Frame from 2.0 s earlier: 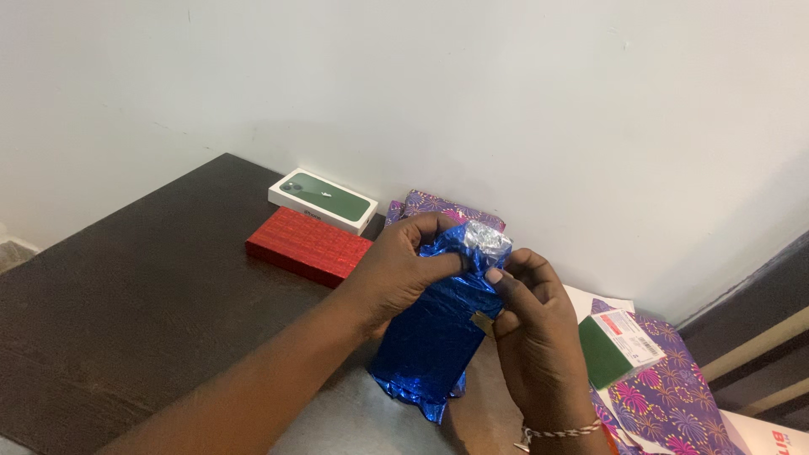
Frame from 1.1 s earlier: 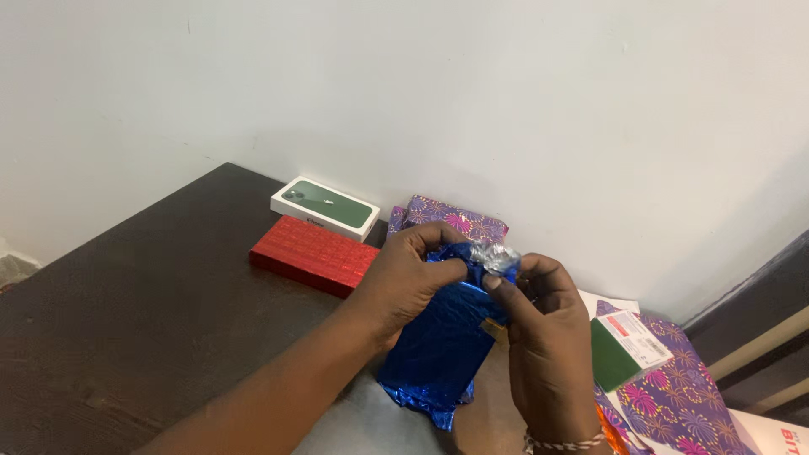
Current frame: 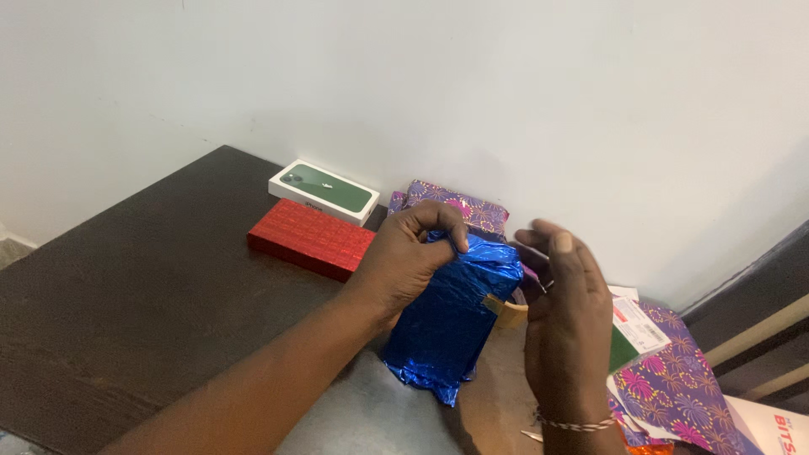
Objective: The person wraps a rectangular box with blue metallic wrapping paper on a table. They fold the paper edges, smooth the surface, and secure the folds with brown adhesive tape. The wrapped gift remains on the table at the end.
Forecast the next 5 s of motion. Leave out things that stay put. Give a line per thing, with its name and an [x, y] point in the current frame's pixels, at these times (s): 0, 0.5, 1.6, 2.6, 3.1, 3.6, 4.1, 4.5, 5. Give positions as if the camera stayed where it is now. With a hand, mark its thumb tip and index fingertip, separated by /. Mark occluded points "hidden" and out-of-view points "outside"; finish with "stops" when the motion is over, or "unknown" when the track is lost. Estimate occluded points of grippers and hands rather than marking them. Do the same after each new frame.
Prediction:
box wrapped in blue metallic paper: [447, 321] [447, 325] [450, 324] [452, 361] [452, 361] [448, 359] [448, 353] [450, 345] [449, 354]
left hand: [468, 249]/[462, 249] [474, 260]/[484, 252] [465, 247]/[481, 236] [472, 303]/[484, 271] [477, 297]/[489, 290] [478, 294]/[483, 292] [471, 292]/[478, 289] [474, 289]/[479, 286] [485, 321]/[495, 272]
right hand: [555, 244]/[542, 222] [507, 264]/[508, 250] [508, 263]/[508, 253] [513, 320]/[507, 301] [506, 327]/[508, 313] [525, 307]/[516, 272] [526, 292]/[526, 256] [534, 303]/[530, 275] [539, 300]/[535, 255]

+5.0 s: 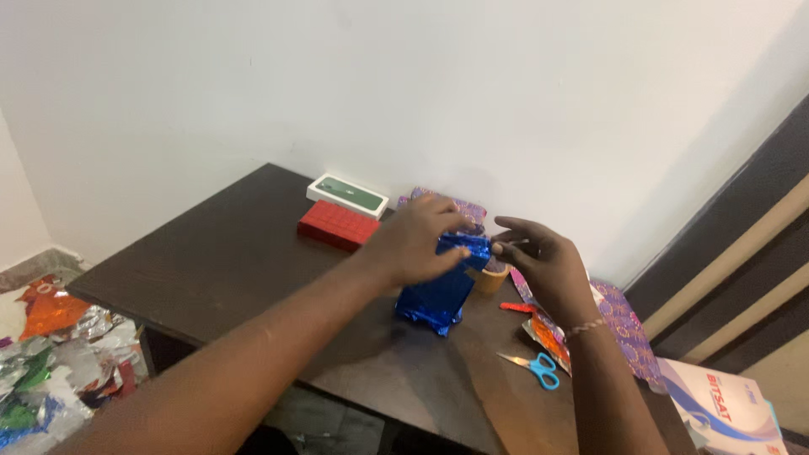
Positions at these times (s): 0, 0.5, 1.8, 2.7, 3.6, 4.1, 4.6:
box wrapped in blue metallic paper: [442, 284] [444, 286] [445, 281] [443, 295] [457, 297] stops
left hand: [464, 255]/[469, 225] [474, 236]/[469, 232] [470, 233]/[459, 213] [443, 261]/[425, 182] [490, 269]/[482, 237] [488, 243]/[455, 222] [461, 268]/[460, 247]
right hand: [499, 248]/[496, 222] [484, 263]/[498, 220] [500, 250]/[506, 221] [439, 296]/[478, 221] [431, 280]/[524, 250] [429, 286]/[526, 260] [436, 285]/[524, 261]

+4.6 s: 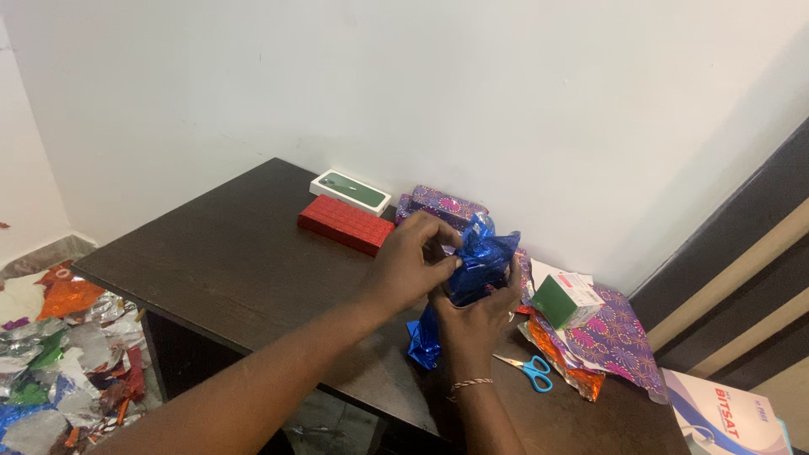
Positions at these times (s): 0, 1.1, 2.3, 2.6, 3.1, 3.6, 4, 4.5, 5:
box wrapped in blue metallic paper: [458, 291] [458, 301] [457, 305] [461, 307] [464, 302] [470, 308] stops
left hand: [457, 264]/[456, 244] [488, 270]/[486, 252] [472, 269]/[472, 251] [467, 265]/[472, 251] [469, 263]/[461, 253] [476, 263]/[465, 268] [472, 256]/[463, 264] [465, 248]/[463, 259] [480, 255]/[462, 255]
right hand: [432, 280]/[519, 260] [503, 272]/[476, 232] [493, 268]/[490, 252] [488, 263]/[487, 247] [500, 241]/[518, 218] [520, 271]/[510, 279] [511, 266]/[510, 250] [512, 260]/[511, 265] [512, 257]/[513, 270]

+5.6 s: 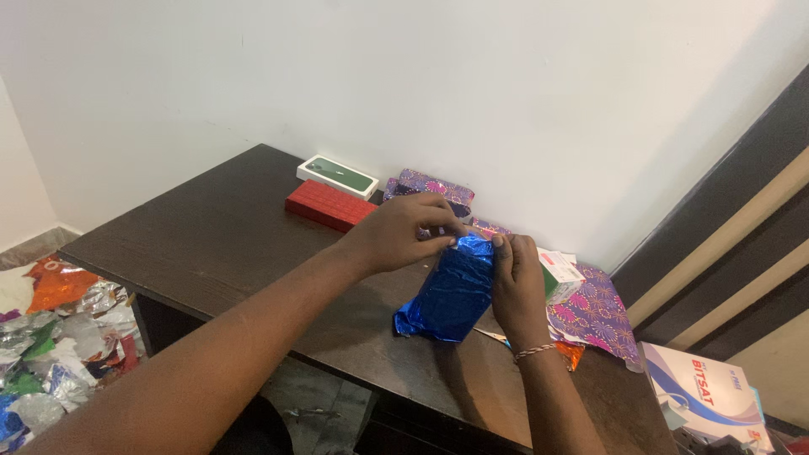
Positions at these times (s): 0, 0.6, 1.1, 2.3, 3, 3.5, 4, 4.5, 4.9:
box wrapped in blue metallic paper: [453, 292] [450, 292] [450, 290] [449, 291] [447, 293] [449, 290] [450, 293] [405, 288] [399, 291]
left hand: [454, 244]/[463, 234] [470, 257]/[456, 245] [460, 240]/[453, 240] [454, 239]/[463, 237] [457, 241]/[463, 234] [451, 236]/[459, 232] [450, 242]/[455, 242] [417, 218]/[430, 224] [436, 230]/[448, 235]
right hand: [497, 236]/[497, 248] [498, 236]/[495, 253] [498, 234]/[489, 233] [492, 235]/[488, 241] [480, 242]/[487, 246] [487, 240]/[480, 230] [486, 244]/[480, 235] [426, 287]/[438, 244] [420, 274]/[458, 224]

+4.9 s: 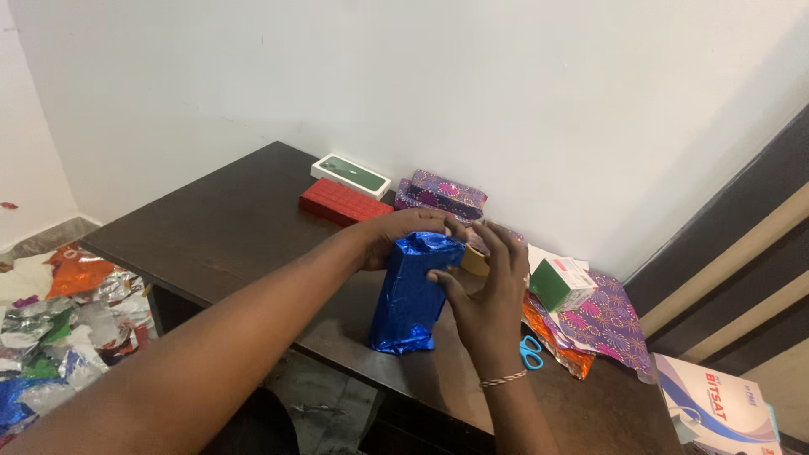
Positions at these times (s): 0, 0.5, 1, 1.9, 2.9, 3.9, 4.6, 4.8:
left hand: [452, 233]/[464, 238] [447, 243]/[444, 234] [447, 267]/[444, 220] [443, 243]/[442, 225] [446, 228]/[445, 207] [440, 226]/[440, 221] stops
right hand: [435, 277]/[476, 228] [434, 280]/[468, 232] [443, 275]/[487, 229] [473, 259]/[475, 224] [477, 243]/[471, 228] [485, 228]/[494, 220] [477, 255]/[484, 247] [470, 254]/[485, 242]

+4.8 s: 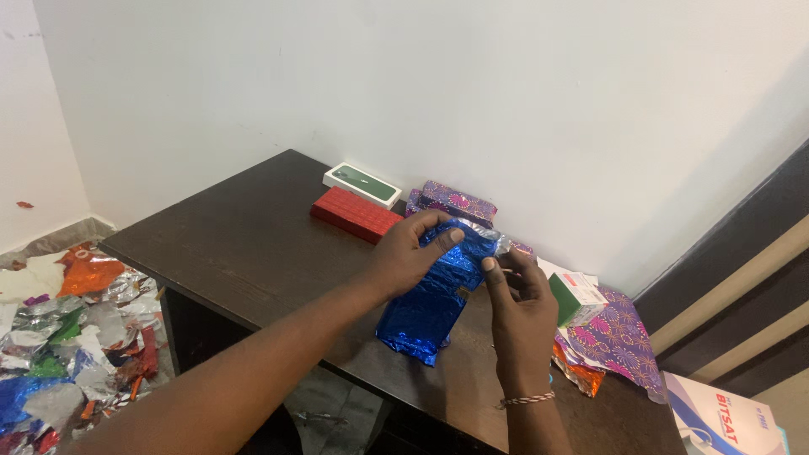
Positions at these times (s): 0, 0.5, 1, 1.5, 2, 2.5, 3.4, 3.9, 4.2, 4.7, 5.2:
left hand: [459, 234]/[457, 235] [463, 236]/[460, 239] [454, 226]/[451, 255] [455, 229]/[452, 259] [454, 230]/[444, 264] [453, 227]/[452, 261] [460, 251]/[445, 246] [457, 241]/[442, 251] [451, 240]/[447, 236] [448, 240]/[458, 248] [448, 244]/[455, 251]
right hand: [486, 263]/[500, 251] [486, 258]/[483, 261] [486, 249]/[476, 244] [479, 252]/[493, 229] [476, 251]/[477, 246] [479, 250]/[479, 231] [473, 252]/[472, 249] [474, 253]/[465, 242] [478, 253]/[473, 236] [485, 250]/[477, 238] [522, 265]/[509, 268]

